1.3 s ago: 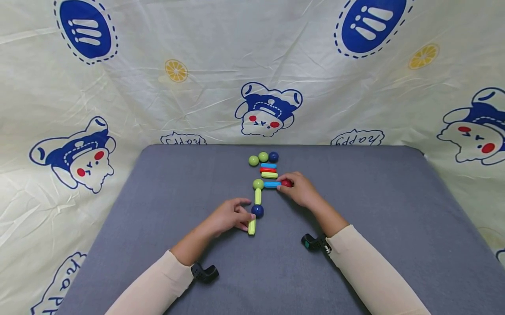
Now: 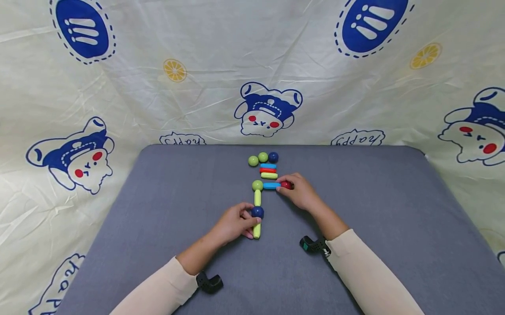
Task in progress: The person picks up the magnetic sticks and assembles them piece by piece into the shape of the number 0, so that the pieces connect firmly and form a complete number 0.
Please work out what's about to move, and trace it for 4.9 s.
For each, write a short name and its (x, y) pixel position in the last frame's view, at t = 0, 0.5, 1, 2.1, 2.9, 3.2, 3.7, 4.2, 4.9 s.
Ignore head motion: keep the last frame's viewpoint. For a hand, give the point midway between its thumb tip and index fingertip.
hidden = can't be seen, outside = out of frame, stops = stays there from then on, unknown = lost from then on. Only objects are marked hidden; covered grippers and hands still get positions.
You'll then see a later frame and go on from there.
left hand: (268, 213) (267, 213) (268, 213) (255, 183) (259, 163) (260, 158) (264, 159) (262, 160) (263, 164)

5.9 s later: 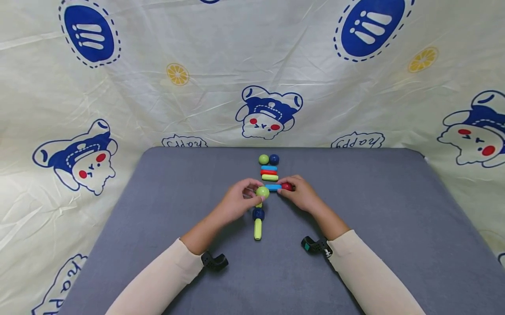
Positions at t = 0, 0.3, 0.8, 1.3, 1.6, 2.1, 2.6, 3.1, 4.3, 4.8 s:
light green magnetic ball: (262, 192) (263, 205) (264, 228) (259, 246) stops
left hand: (272, 192) (273, 203) (273, 226) (270, 245) (269, 249) (268, 245) stops
right hand: (286, 186) (287, 186) (287, 187) (286, 186) (286, 186) (286, 186) (286, 186) (286, 185) (281, 177) (280, 177)

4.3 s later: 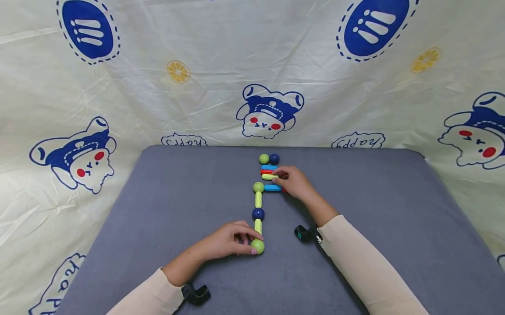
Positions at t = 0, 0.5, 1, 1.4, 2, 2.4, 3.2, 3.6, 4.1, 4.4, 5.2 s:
light green magnetic ball: (257, 247) (258, 247) (257, 246) (257, 242) (256, 237) stops
light green magnetic stick: (270, 177) (270, 177) (273, 175) (282, 172) (287, 190) (282, 211) (275, 234) stops
left hand: (269, 243) (269, 243) (269, 241) (268, 238) (267, 233) stops
right hand: (281, 176) (281, 177) (284, 175) (292, 173) (297, 191) (292, 210) (285, 232) (283, 234) (283, 235) (283, 235) (288, 225)

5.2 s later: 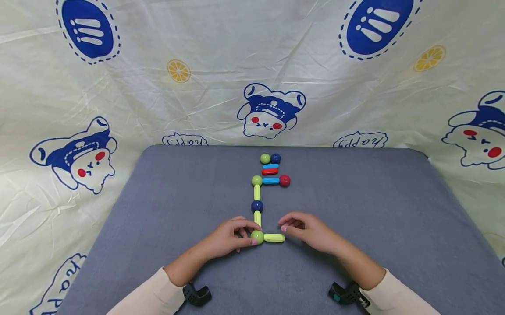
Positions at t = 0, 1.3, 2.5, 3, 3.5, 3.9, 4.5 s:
dark blue magnetic ball: (275, 158) (275, 158) (275, 158) (276, 158) (279, 155) (282, 153) (287, 158)
right hand: (289, 225) (293, 168) (287, 156) (284, 156) (288, 152) (291, 151) (295, 157)

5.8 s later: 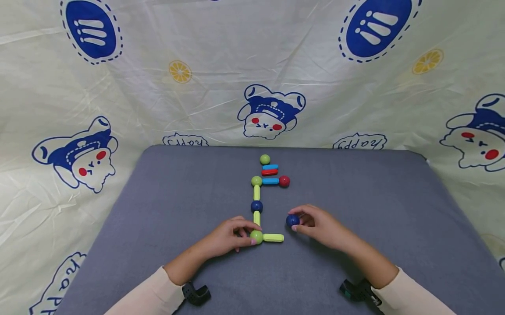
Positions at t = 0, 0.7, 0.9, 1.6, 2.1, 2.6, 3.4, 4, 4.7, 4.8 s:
dark blue magnetic ball: (293, 221) (291, 236) stops
right hand: (299, 219) (296, 233) (295, 234) (296, 236) (299, 224) (298, 198) (292, 172) (284, 168) (280, 171) (279, 170)

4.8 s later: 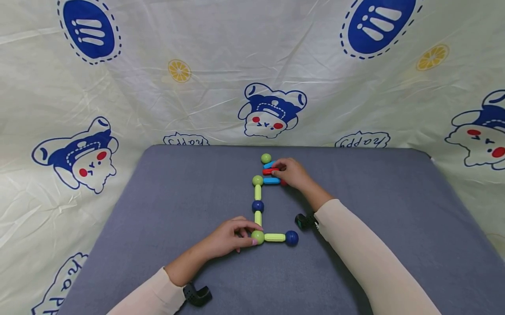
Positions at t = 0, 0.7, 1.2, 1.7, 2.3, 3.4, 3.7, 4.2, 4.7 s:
red magnetic stick: (271, 171) (277, 166) (287, 163) (292, 177) (291, 201) (291, 220) stops
left hand: (268, 235) (268, 235) (268, 235) (269, 235) (268, 235) (269, 235) (268, 235) (268, 235) (259, 211)
right hand: (281, 170) (286, 167) (295, 162) (301, 178) (298, 197) (297, 218) stops

